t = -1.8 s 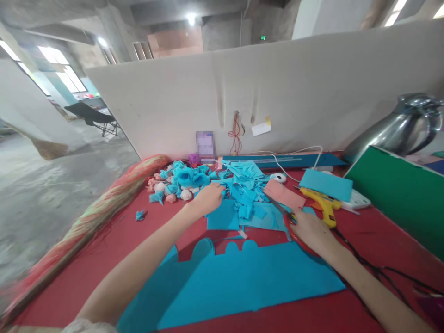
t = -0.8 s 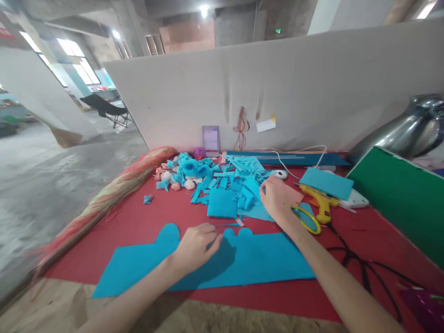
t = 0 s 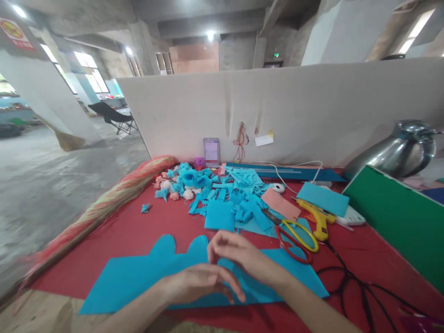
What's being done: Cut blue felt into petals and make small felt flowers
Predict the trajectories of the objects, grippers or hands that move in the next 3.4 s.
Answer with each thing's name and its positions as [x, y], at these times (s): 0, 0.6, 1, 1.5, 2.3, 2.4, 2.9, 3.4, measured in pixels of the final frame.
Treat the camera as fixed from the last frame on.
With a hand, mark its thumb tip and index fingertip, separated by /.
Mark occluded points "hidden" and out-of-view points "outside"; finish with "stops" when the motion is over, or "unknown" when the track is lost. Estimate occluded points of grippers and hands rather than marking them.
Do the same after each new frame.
left hand: [221, 277]/[241, 300] [207, 292]/[247, 319] [207, 306]/outside [205, 310]/[253, 319] [205, 302]/[253, 316] [204, 302]/[252, 314] [203, 308]/[252, 320] [201, 293]/[250, 309]
right hand: [220, 239]/[220, 248] [218, 268]/[210, 274] [217, 284]/[219, 283] [219, 290]/[222, 290] [221, 294]/[223, 293] [221, 293]/[223, 292] [220, 292]/[222, 294] [224, 284]/[224, 284]

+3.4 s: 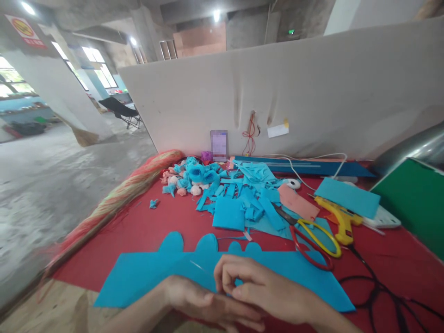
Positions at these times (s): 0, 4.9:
thin pale stick: [201, 267] [246, 218]
left hand: [209, 307]/[264, 324] [257, 145]/[259, 143]
right hand: [234, 299]/[234, 299] [245, 228]/[248, 233]

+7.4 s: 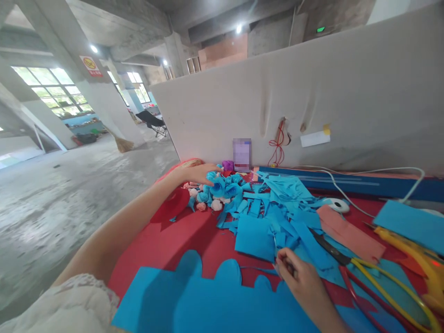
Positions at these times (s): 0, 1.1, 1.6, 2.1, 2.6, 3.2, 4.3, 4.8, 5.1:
thin pale stick: [275, 248] [276, 246] [276, 247] [215, 252] [180, 239] [188, 259] [120, 260] [139, 218] [142, 218]
blue felt flower: [219, 183] [218, 186] [207, 195] [207, 195] [207, 195] [206, 194] [157, 221] stops
left hand: [213, 184]/[224, 172] [224, 185]/[227, 181] [198, 187]/[198, 185] [216, 268]/[220, 266] [183, 237]/[182, 248] [189, 248]/[188, 257] [126, 247]/[125, 259] [141, 211]/[148, 207] [143, 210]/[151, 208]
right hand: [274, 260]/[277, 267] [274, 260]/[278, 267] [274, 261]/[278, 267] [221, 269]/[222, 275] [201, 223]/[205, 224] [206, 192]/[209, 187] [162, 223]/[156, 215] [156, 224]/[159, 211] [160, 220]/[163, 210]

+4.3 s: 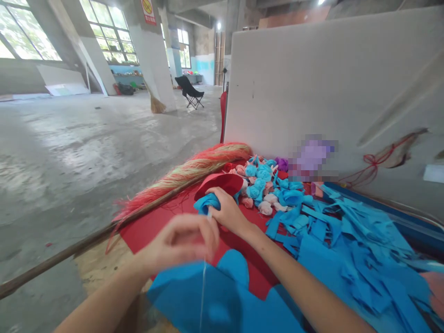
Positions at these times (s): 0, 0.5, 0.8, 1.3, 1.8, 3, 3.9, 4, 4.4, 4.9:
thin pale stick: [205, 264] [191, 194] [192, 194] stops
blue felt flower: [292, 198] [292, 198] [292, 198] [292, 198] [292, 196] [227, 200] [223, 202] stops
left hand: [214, 249]/[209, 263] [195, 186]/[201, 184] [196, 186]/[202, 186] stops
right hand: [209, 207]/[205, 195] [200, 204]/[204, 190] [205, 201]/[208, 191] [226, 192]/[229, 187] [288, 193]/[286, 188] [235, 202]/[228, 196] [225, 205]/[220, 194] [226, 205]/[222, 193] [229, 202]/[225, 200] [224, 199]/[222, 202]

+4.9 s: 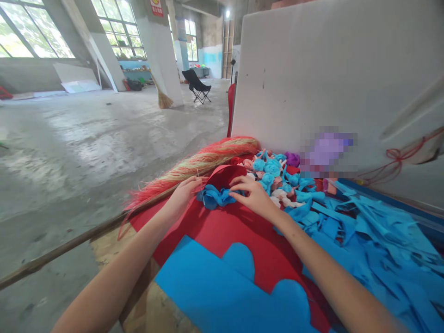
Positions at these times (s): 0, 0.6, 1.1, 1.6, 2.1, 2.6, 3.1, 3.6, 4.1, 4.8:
thin pale stick: [200, 183] [203, 206] hidden hidden hidden hidden hidden hidden hidden hidden
left hand: [205, 179]/[211, 180] [209, 190]/[209, 200] [225, 200]/[224, 201] [225, 198]/[226, 198] [221, 194]/[222, 195] [206, 180]/[211, 183] [223, 197]/[222, 197] [221, 195]/[221, 196] [207, 181]/[210, 181] [220, 227]/[223, 227]
right hand: [230, 193]/[228, 195] [238, 199]/[236, 190] [241, 198]/[238, 196] [238, 195]/[232, 193] [236, 192]/[235, 194] [237, 191]/[236, 192] [234, 195]/[235, 195] [233, 196]/[235, 196] [239, 192]/[240, 195] outside/[316, 331]

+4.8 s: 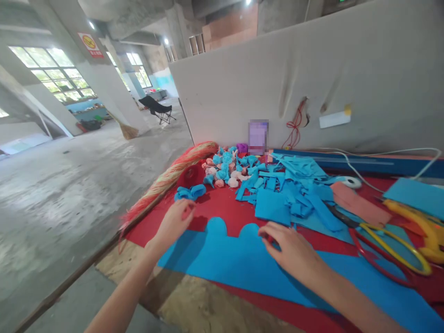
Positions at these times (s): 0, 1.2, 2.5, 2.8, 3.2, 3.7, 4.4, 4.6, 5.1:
left hand: [193, 209]/[196, 208] [295, 254]/[286, 260] [181, 180]/[183, 174] [185, 173]/[190, 168] [184, 172]/[185, 171] [232, 226]/[233, 230] [273, 251]/[282, 243] [285, 248]/[291, 239] [285, 245]/[285, 245]
right hand: [267, 236]/[258, 238] [296, 254]/[287, 251] [204, 182]/[207, 181] [203, 187]/[204, 185] [213, 183]/[211, 180] [304, 225]/[303, 228] [345, 279]/[316, 257] [348, 273]/[326, 255] [339, 277]/[333, 255]

